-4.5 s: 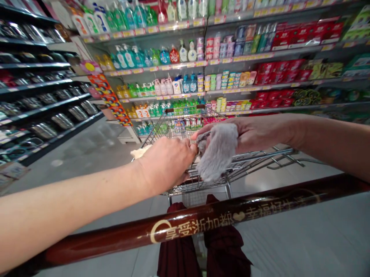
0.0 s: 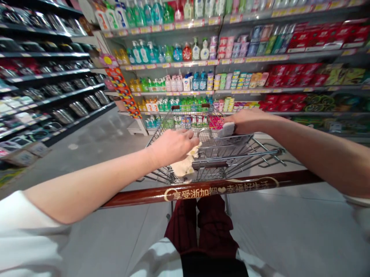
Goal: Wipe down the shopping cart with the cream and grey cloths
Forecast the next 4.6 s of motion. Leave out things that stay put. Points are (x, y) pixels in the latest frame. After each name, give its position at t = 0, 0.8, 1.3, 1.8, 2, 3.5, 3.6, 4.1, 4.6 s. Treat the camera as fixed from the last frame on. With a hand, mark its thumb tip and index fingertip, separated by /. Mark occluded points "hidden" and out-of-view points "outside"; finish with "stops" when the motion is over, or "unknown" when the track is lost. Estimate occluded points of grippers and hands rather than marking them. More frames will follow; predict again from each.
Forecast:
cream spotted cloth: (184, 165) hidden hidden (165, 163) (199, 165) (167, 174) (180, 169) (167, 171) (166, 172)
grey cloth: (227, 129) (225, 114) (219, 134) (212, 141) (215, 151) (239, 159) (224, 161) (240, 160) (242, 162)
left hand: (186, 150)/(191, 146) (166, 148)/(165, 141) (165, 142)/(168, 137) (192, 159)/(189, 147) (197, 176)/(198, 158) (171, 175)/(176, 172) (187, 171)/(192, 170) (169, 175)/(176, 171) (165, 176)/(171, 171)
right hand: (229, 132)/(230, 129) (233, 112)/(224, 104) (223, 133)/(220, 130) (214, 139)/(203, 134) (215, 156)/(198, 136) (235, 160)/(233, 158) (225, 163)/(217, 162) (235, 163)/(232, 160) (239, 160)/(234, 158)

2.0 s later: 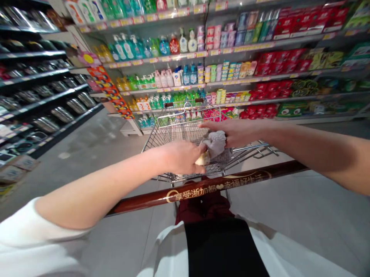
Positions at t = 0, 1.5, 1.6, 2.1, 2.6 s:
cream spotted cloth: (202, 159) (172, 171) (183, 165) (171, 168) (170, 170)
grey cloth: (216, 145) (237, 150) (224, 153) (238, 150) (239, 152)
left hand: (202, 169)/(200, 152) (175, 172)/(180, 168) (191, 166)/(194, 165) (174, 171)/(179, 167) (170, 174)/(175, 168)
right hand: (216, 149)/(198, 132) (233, 150)/(231, 149) (225, 154)/(217, 154) (233, 153)/(230, 151) (236, 150)/(232, 149)

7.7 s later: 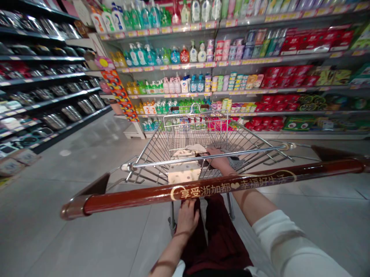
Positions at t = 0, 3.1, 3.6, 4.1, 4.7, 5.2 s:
cream spotted cloth: (185, 165) hidden hidden (182, 169) (176, 168) (179, 173)
grey cloth: (227, 158) (227, 165) (233, 172) (229, 168) (223, 163) (224, 164)
right hand: (205, 154)/(206, 152) (208, 158)/(207, 156) (205, 164)/(202, 160) (204, 165)/(201, 162) (220, 168)/(217, 163) (228, 173)/(222, 167)

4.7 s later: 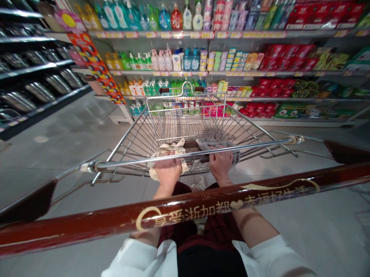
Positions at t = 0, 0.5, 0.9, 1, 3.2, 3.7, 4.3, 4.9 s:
cream spotted cloth: (168, 154) (171, 158) (169, 162) (169, 163) hidden hidden (95, 199) (56, 186)
grey cloth: (217, 148) (218, 149) (215, 153) (214, 153) (257, 175) (269, 175) (359, 176) outside
left hand: (176, 157)/(175, 155) (178, 164)/(179, 157) unknown
right hand: (213, 153)/(211, 148) (221, 158)/(215, 152) (208, 165)/(204, 158) (216, 164)/(212, 157) (271, 169)/(277, 170) unknown

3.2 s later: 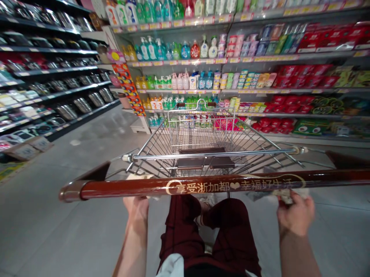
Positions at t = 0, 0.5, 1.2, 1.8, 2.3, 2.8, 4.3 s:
cream spotted cloth: hidden hidden (141, 185) (119, 173) (88, 171) (142, 171) (149, 125)
grey cloth: (272, 192) (283, 191) (347, 185) outside (350, 152) (305, 158) (272, 128)
metal shopping cart with brown handle: (202, 152) (202, 152) (203, 146) (204, 146) (203, 142) (203, 136) (210, 137)

